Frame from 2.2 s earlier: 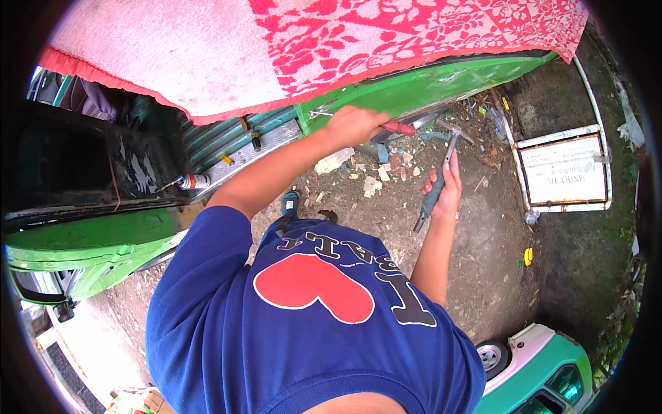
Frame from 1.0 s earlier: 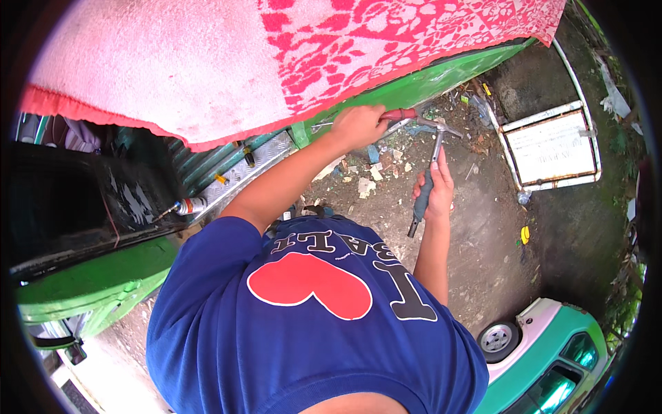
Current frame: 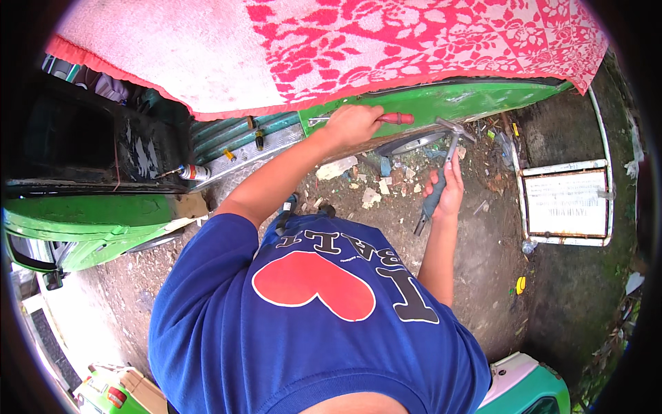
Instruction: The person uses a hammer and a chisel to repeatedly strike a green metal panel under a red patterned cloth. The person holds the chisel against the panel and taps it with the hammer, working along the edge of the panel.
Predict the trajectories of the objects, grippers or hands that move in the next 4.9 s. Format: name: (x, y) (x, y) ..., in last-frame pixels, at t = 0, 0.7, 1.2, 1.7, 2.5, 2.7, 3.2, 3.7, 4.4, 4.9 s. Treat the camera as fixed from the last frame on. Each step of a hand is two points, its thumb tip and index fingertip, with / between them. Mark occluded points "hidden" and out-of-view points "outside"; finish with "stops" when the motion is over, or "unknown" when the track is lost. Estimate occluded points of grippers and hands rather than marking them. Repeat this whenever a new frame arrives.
red-handled chisel: (388, 118) (389, 114) (390, 116) (387, 117) (385, 118) (387, 115) (386, 114) (387, 114) (384, 132) (383, 131)
hammer with gray grip: (443, 173) (435, 162) (448, 165) (442, 167) (426, 165) (427, 169) (424, 166) (439, 165) (438, 178) (437, 183)
left hand: (380, 124)/(375, 119) (382, 122)/(376, 118) (383, 122)/(376, 118) (381, 123)/(374, 119) (379, 124)/(373, 120) (380, 122)/(376, 118) (381, 123)/(375, 118) (381, 123)/(375, 119) (376, 139)/(371, 134) (372, 137)/(368, 132)
right hand: (448, 164)/(453, 149) (438, 151)/(442, 137) (444, 156)/(448, 143) (439, 157)/(444, 144) (433, 156)/(437, 141) (433, 158)/(438, 144) (436, 155)/(441, 141) (439, 156)/(445, 141) (443, 170)/(449, 153) (442, 177)/(449, 159)

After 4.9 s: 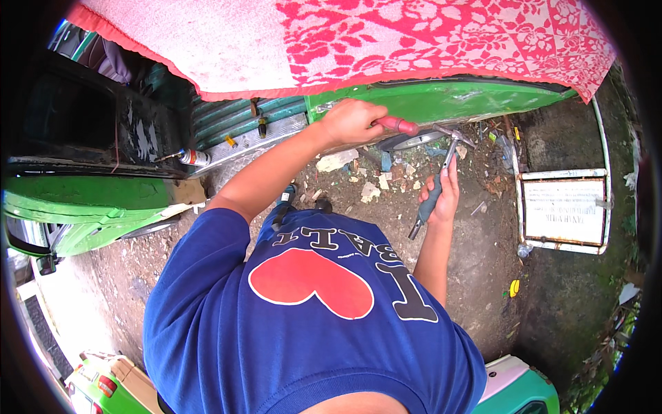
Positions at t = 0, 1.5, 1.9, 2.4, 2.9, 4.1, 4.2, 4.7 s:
red-handled chisel: (390, 122) (393, 112) (393, 109) (395, 101) (395, 99) (396, 121) (397, 116) (398, 107)
hammer with gray grip: (441, 177) (459, 172) (462, 175) (445, 159) (437, 152) (444, 179) (444, 177) (451, 171)
left hand: (379, 127)/(375, 122) (383, 119)/(378, 115) (382, 116)/(378, 113) (386, 109)/(380, 107) (389, 108)/(383, 105) (387, 126)/(381, 123) (387, 123)/(381, 121) (389, 113)/(383, 113)
right hand: (446, 171)/(453, 154) (460, 169)/(473, 150) (457, 168)/(468, 148) (451, 151)/(460, 134) (444, 142)/(451, 127) (446, 171)/(455, 156) (446, 170)/(456, 156) (446, 165)/(457, 147)

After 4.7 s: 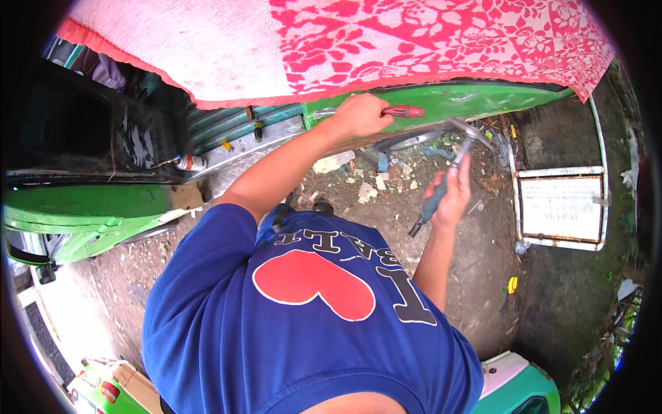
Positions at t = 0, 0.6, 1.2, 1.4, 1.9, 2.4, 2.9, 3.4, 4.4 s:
red-handled chisel: (395, 111) (378, 121) (397, 126) (393, 133) (399, 138) (406, 135) (405, 128) (400, 126) (393, 129)
hammer with gray grip: (449, 175) (455, 164) (452, 175) (451, 179) (449, 186) (451, 190) (441, 187) (434, 186) (442, 184)
left hand: (386, 118)/(380, 117) (371, 129)/(364, 128) (384, 132)/(375, 128) (382, 138)/(373, 133) (386, 142)/(379, 137) (395, 138)/(388, 133) (393, 131)/(389, 124) (388, 129)/(382, 123) (381, 133)/(374, 127)
right hand: (444, 169)/(455, 151) (457, 157)/(466, 140) (456, 168)/(465, 152) (455, 172)/(464, 156) (453, 179)/(464, 163) (456, 183)/(465, 167) (445, 179)/(454, 163) (440, 177)/(448, 164) (447, 177)/(454, 163)

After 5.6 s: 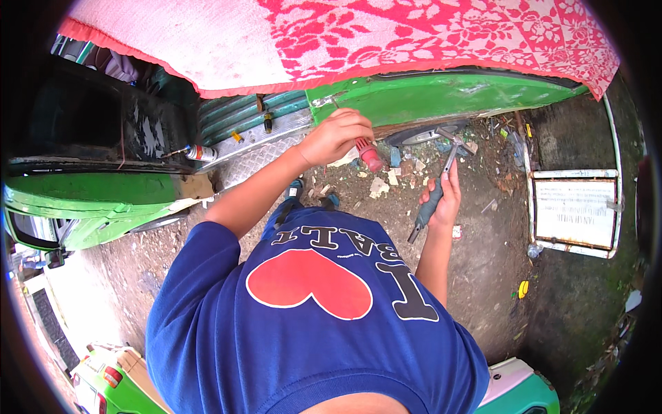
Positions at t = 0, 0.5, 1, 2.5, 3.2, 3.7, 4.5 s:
red-handled chisel: (365, 148) (393, 144) (400, 145) (404, 122) stops
hammer with gray grip: (441, 183) (438, 183) (443, 193) (432, 185) (444, 185) (446, 183) (426, 186)
left hand: (360, 141)/(370, 137) (380, 142)/(384, 138) (388, 147)/(384, 139) (395, 124)/(387, 119) stops
right hand: (446, 175)/(454, 159) (443, 175)/(451, 158) (450, 188)/(457, 173) (437, 175)/(447, 162) (440, 173)/(449, 159) (448, 172)/(459, 159) (434, 177)/(446, 162)

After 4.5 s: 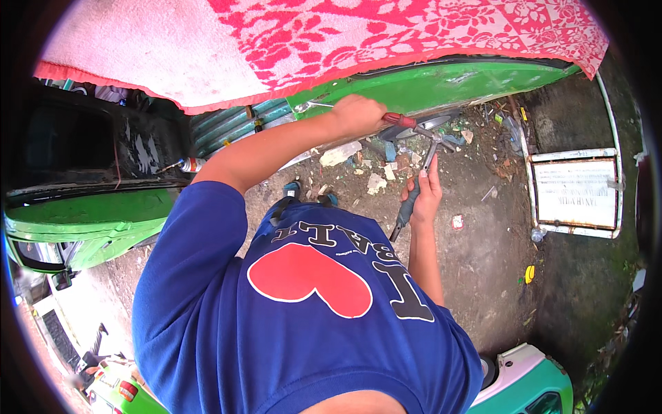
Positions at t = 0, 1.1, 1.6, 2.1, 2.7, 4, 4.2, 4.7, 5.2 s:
red-handled chisel: (392, 118) (355, 147) (322, 158) (324, 165) (334, 161) (355, 126) (362, 132) (363, 128) (359, 147)
hammer with gray grip: (418, 182) (432, 182) (429, 179) (420, 219) (389, 209) (393, 219) (396, 211) (401, 217) (414, 215)
left hand: (384, 122)/(373, 118) (351, 143)/(364, 137) (339, 152)/(330, 146) (343, 159)/(320, 152) (350, 144)/(327, 146) (365, 121)/(346, 126) (370, 121)/(351, 125) (370, 118)/(351, 123) (366, 136)/(348, 138)
right hand: (425, 172)/(437, 156) (435, 175)/(447, 156) (432, 174)/(432, 154) (420, 217)/(424, 198) (384, 223)/(389, 206) (375, 225)/(393, 205) (385, 223)/(408, 202) (388, 221)/(420, 195) (406, 221)/(432, 194)

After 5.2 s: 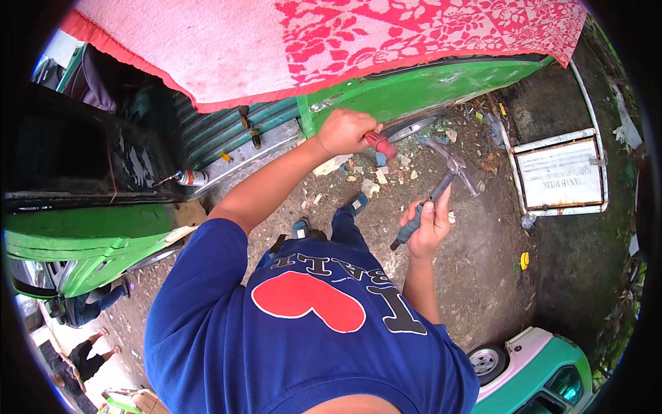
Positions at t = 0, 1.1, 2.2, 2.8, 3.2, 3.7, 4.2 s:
red-handled chisel: (375, 141) (372, 144) (376, 139) (371, 131) (386, 135) (402, 123) (399, 131)
hammer with gray grip: (434, 197) (420, 197) (423, 202) (424, 202) (432, 202) (432, 201) (427, 189)
left hand: (381, 131)/(364, 133) (380, 133)/(361, 135) (381, 130)/(367, 132) (379, 122)/(362, 126) (380, 134)/(379, 131) (398, 131)/(392, 121) (400, 143)/(386, 130)
right hand: (429, 202)/(447, 177) (417, 200)/(430, 176) (416, 208)/(431, 184) (415, 207)/(433, 184) (427, 206)/(444, 185) (429, 203)/(442, 185) (426, 186)/(437, 171)

